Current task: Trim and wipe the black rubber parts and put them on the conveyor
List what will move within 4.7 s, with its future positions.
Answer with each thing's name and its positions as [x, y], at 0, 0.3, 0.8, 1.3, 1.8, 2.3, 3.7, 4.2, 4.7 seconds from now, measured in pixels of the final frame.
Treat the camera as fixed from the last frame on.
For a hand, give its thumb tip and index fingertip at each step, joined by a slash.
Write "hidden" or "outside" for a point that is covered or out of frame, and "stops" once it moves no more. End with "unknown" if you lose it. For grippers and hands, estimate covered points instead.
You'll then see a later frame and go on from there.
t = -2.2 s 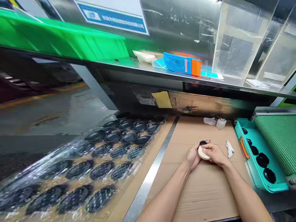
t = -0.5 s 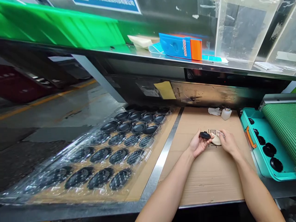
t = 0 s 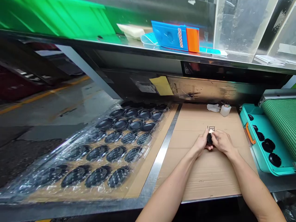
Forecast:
black round rubber part: [210, 139] [210, 140] [210, 141] [204, 135] [199, 129] [198, 129] hidden hidden hidden
black round rubber part: hidden hidden hidden hidden hidden hidden outside [262, 128] [210, 130]
cream round sponge pad: [216, 137] [216, 137] [216, 137] [216, 137] [215, 136] [214, 136] hidden hidden [217, 129]
small white wiping cloth: [211, 131] [213, 133] [213, 134] [224, 133] [234, 140] stops
left hand: [209, 128]/[214, 141] [212, 130]/[214, 143] [213, 130]/[214, 144] [202, 128]/[211, 134] [206, 130]/[198, 120] [207, 130]/[194, 118] outside unknown
right hand: [213, 135]/[212, 138] [214, 136]/[213, 139] [214, 138]/[214, 144] [221, 132]/[219, 134] [212, 139]/[213, 132] [211, 139]/[212, 132] unknown

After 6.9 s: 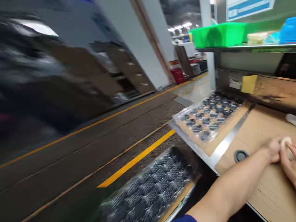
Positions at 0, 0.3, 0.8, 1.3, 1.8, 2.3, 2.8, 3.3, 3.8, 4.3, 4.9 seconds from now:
black round rubber part: hidden [281, 144] [283, 142] [273, 137] [279, 141] [285, 155] [285, 158] [285, 158] [276, 145] [277, 145] [272, 130]
cream round sponge pad: [286, 142] outside outside [292, 154] stops
small white wiping cloth: hidden hidden hidden hidden hidden [292, 147] [292, 149] [293, 149] outside stops
left hand: [284, 139]/[292, 142] [275, 134]/[285, 136] [276, 135]/[283, 135] [263, 128]/[276, 133] [271, 128]/[282, 138] [289, 138]/[288, 153] [291, 142]/[289, 158] [291, 142]/[290, 158] [272, 140]/[283, 143] [272, 136]/[285, 143] [276, 136]/[270, 129]
right hand: [281, 146]/[282, 140] [292, 148]/outside outside outside outside [291, 151]/[286, 153] [290, 153]/[287, 157] [290, 154]/[287, 157] outside outside outside

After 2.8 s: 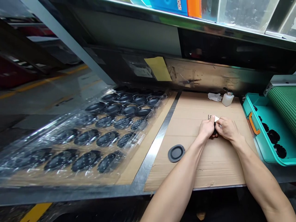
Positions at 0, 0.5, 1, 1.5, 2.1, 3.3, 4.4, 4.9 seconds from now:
black round rubber part: [215, 129] [215, 129] [208, 121] [208, 120] [201, 110] [200, 125] hidden [191, 113]
black round rubber part: hidden hidden hidden hidden [260, 120] [260, 120] [260, 120] [260, 113]
small white wiping cloth: [216, 119] [217, 119] [231, 129] [231, 130] [230, 129] [230, 129] hidden hidden
left hand: [216, 114]/[217, 127] [216, 114]/[218, 126] [205, 118]/[213, 117] [204, 115]/[213, 116] [206, 113]/[200, 109] [191, 123]/[192, 129] [211, 104]/[207, 100] [269, 123]/[264, 121]
right hand: [217, 123]/[217, 127] [217, 123]/[217, 126] [229, 115]/[228, 117] [230, 116]/[229, 118] [230, 118]/[228, 119] [230, 118]/[229, 118] [222, 119]/[223, 117] unknown

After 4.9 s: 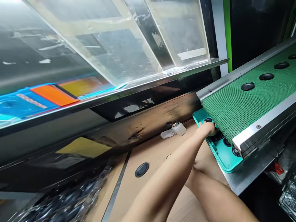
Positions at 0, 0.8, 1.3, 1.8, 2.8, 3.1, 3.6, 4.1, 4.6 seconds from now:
black round rubber part: [209, 121] [148, 172] [157, 163] [161, 166] [160, 163] [161, 165] [156, 166] [156, 165] [158, 165]
cream round sponge pad: [170, 156] [168, 149] [152, 160] [152, 163] [145, 167] [141, 167] [153, 166] [150, 170] [150, 170]
small white wiping cloth: hidden [195, 151] [195, 151] [195, 151] [195, 151] [195, 151] [191, 147] [187, 143] [157, 173]
left hand: [221, 125]/[216, 126] [153, 164]/[151, 163] [151, 163]/[155, 157] [154, 161]/[161, 152] [154, 162]/[157, 157] [155, 162]/[159, 155] [144, 167]/[150, 158] [147, 166]/[151, 156] [150, 164]/[154, 155]

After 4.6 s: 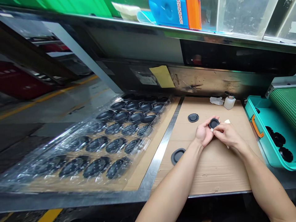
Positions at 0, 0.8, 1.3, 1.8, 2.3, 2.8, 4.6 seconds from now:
black round rubber part: [214, 124] [210, 122] [213, 125] [219, 128] [211, 140] [202, 151] [177, 150]
cream round sponge pad: [227, 123] [227, 123] [227, 123] [227, 123] [228, 126] [232, 127] hidden
small white wiping cloth: [213, 129] [225, 124] [234, 120] [243, 127] stops
left hand: [211, 120]/[214, 115] [202, 116]/[215, 118] [209, 117]/[219, 120] [216, 122]/[210, 113] [216, 128]/[215, 130] [205, 156]/[210, 137] [247, 109]/[246, 110]
right hand: [214, 130]/[214, 132] [223, 117]/[223, 118] [233, 118]/[232, 118] [225, 127]/[227, 123] stops

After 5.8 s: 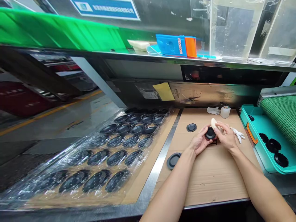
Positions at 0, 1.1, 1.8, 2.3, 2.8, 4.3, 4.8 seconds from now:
black round rubber part: [210, 133] [208, 132] [208, 133] [210, 132] [211, 132] [210, 139] [213, 145]
small white wiping cloth: [238, 134] [238, 134] [238, 134] [238, 134] [238, 134] [214, 134] [212, 136]
left hand: [209, 128]/[211, 126] [204, 128]/[210, 127] [206, 130]/[211, 129] [208, 129]/[212, 128] [208, 129]/[211, 130] [203, 126]/[216, 134] [208, 126]/[217, 142]
right hand: [215, 129]/[214, 125] [209, 134]/[208, 130] [210, 133]/[208, 130] [212, 132]/[212, 126] [215, 131]/[214, 126] [212, 134]/[211, 135] [214, 139]/[215, 142]

